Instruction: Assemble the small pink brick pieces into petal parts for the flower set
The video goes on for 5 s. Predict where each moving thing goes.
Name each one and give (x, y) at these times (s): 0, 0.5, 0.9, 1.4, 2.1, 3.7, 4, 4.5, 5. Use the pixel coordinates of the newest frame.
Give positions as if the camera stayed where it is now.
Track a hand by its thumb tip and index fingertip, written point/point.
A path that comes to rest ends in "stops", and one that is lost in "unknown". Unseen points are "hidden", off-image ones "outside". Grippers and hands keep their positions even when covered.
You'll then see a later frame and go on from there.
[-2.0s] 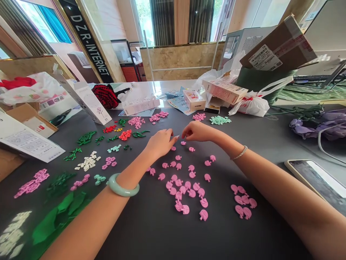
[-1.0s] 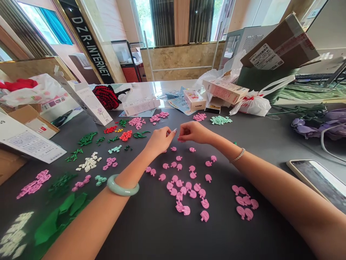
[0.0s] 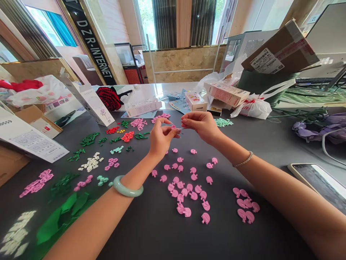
pink petal piece: (175, 129) (179, 131) (181, 134) (180, 135) (178, 134) (116, 88) (113, 87) (152, 104) (200, 153)
left hand: (181, 128)/(170, 125) (184, 132)/(170, 126) (186, 136)/(174, 129) (186, 141)/(177, 131) (183, 140)/(174, 130) (119, 87)/(116, 90) (116, 86)/(109, 88) (154, 103)/(150, 103) (205, 158)/(202, 158)
right hand: (181, 122)/(183, 121) (182, 130)/(180, 131) (183, 132)/(180, 133) (187, 135)/(185, 139) (189, 136)/(186, 141) (141, 127)/(142, 123) (141, 126)/(142, 122) (160, 123)/(159, 122) (211, 142)/(214, 136)

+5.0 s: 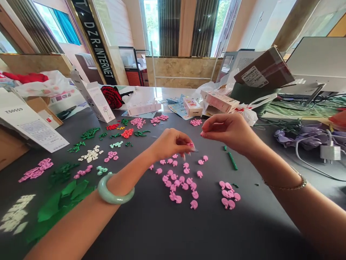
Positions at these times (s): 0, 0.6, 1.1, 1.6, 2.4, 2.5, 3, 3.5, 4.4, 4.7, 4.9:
pink petal piece: (192, 147) (190, 159) (187, 163) (186, 165) (187, 164) (187, 163) (187, 162) (186, 166) (202, 175) stops
tiny pink connector piece: (202, 134) (192, 152) (188, 162) (187, 165) (187, 163) (188, 162) (187, 162) (186, 165) hidden hidden hidden
left hand: (196, 151)/(194, 151) (195, 162)/(192, 166) (188, 166)/(184, 172) (186, 169)/(181, 172) (190, 166)/(180, 173) (190, 164)/(181, 171) (188, 163)/(180, 171) (186, 165)/(173, 168) (147, 160)/(132, 171) (145, 167)/(134, 172) (144, 168)/(135, 174)
right hand: (201, 137)/(204, 133) (194, 159)/(192, 159) (189, 165)/(189, 165) (192, 165)/(188, 168) (190, 163)/(187, 166) (189, 164)/(186, 166) (187, 164)/(184, 165) (188, 166)/(185, 168) (199, 164)/(197, 169) (207, 191)/(186, 154) (205, 203)/(183, 156)

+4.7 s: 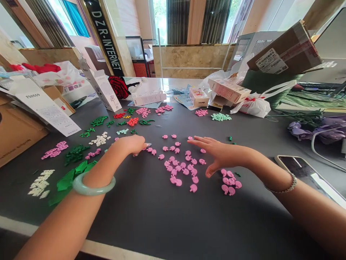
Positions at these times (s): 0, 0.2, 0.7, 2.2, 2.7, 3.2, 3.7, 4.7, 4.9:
pile of large pink petal pieces: (182, 166) (182, 166) (180, 170) (165, 179) (170, 177) (169, 178) (165, 180) (171, 186) (174, 187)
left hand: (148, 152)/(138, 155) (146, 152)/(138, 157) (154, 145)/(143, 153) (154, 141)/(146, 149) stops
right hand: (207, 176)/(187, 141) (204, 187)/(185, 143) (191, 203)/(170, 149) (152, 220)/(149, 171) (168, 141)/(167, 133) (163, 170)/(158, 148) (161, 202)/(154, 166) (183, 219)/(173, 169) (185, 159)/(183, 135)

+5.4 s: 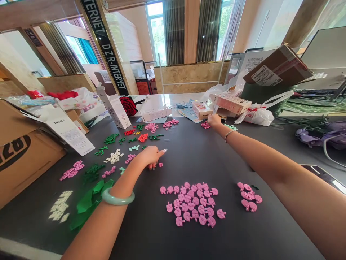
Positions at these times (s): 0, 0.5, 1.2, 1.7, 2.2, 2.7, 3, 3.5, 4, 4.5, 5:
pile of tiny pink connector pieces: (206, 125) (204, 126) (201, 136) (210, 162) (212, 160) stops
pile of small round pink pieces: (171, 123) (171, 123) (171, 123) (171, 123) (171, 123) (171, 123) (171, 123) (171, 123) (167, 126) (171, 131) (176, 138)

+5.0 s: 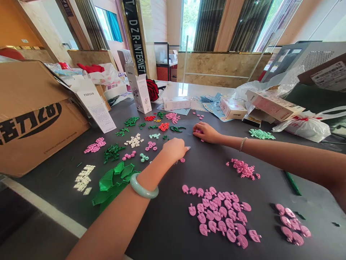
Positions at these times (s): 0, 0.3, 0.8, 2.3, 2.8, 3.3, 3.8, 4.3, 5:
pile of large pink petal pieces: (220, 213) (220, 213) (220, 213) (220, 213) (220, 213) (220, 213) (213, 209) (187, 200) (199, 200)
pile of small round pink pieces: (201, 134) (205, 140) (206, 140) stops
left hand: (189, 148)/(180, 155) (190, 148)/(179, 156) (189, 148)/(180, 157) (190, 146)/(180, 157) (195, 145)/(178, 156) (195, 159)/(178, 167) (200, 157)/(184, 163) (200, 155)/(186, 164) (199, 170)/(186, 164)
right hand: (194, 134)/(194, 133) (197, 139)/(195, 138) (195, 117)/(193, 121) (213, 138)/(205, 133) (246, 156)/(237, 152) (255, 170)/(249, 168) outside/(221, 191) (177, 246)/(186, 179) (248, 177)/(244, 168)

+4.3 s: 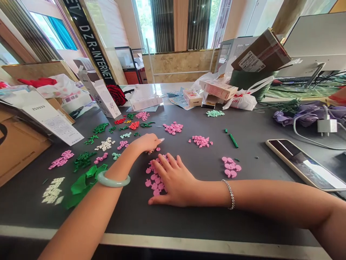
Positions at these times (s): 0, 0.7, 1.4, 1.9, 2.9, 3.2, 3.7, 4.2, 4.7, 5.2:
pile of large pink petal pieces: (157, 177) (163, 173) stops
small round pink piece: hidden hidden (197, 140) (212, 149) (209, 160) (210, 160) (210, 160) (211, 160) (210, 157) (208, 159)
tiny pink connector piece: hidden hidden (213, 137) (217, 149) (211, 159) (211, 159) (212, 159) (212, 159) (211, 156) (209, 157)
left hand: (164, 140)/(155, 151) (166, 152)/(153, 150) (202, 136)/(196, 149) (212, 143)/(211, 161) (208, 157)/(209, 172) (207, 157)/(210, 172) (207, 157)/(209, 172) (206, 159)/(209, 173) (207, 154)/(209, 170) (214, 161)/(214, 180)
right hand: (146, 208)/(153, 161) (199, 145)/(198, 141) (215, 138)/(213, 142) (217, 147)/(217, 152) (210, 160)/(211, 161) (210, 159)/(209, 163) (210, 158)/(211, 162) (210, 158)/(210, 162) (209, 155)/(209, 160) (209, 159)/(210, 162)

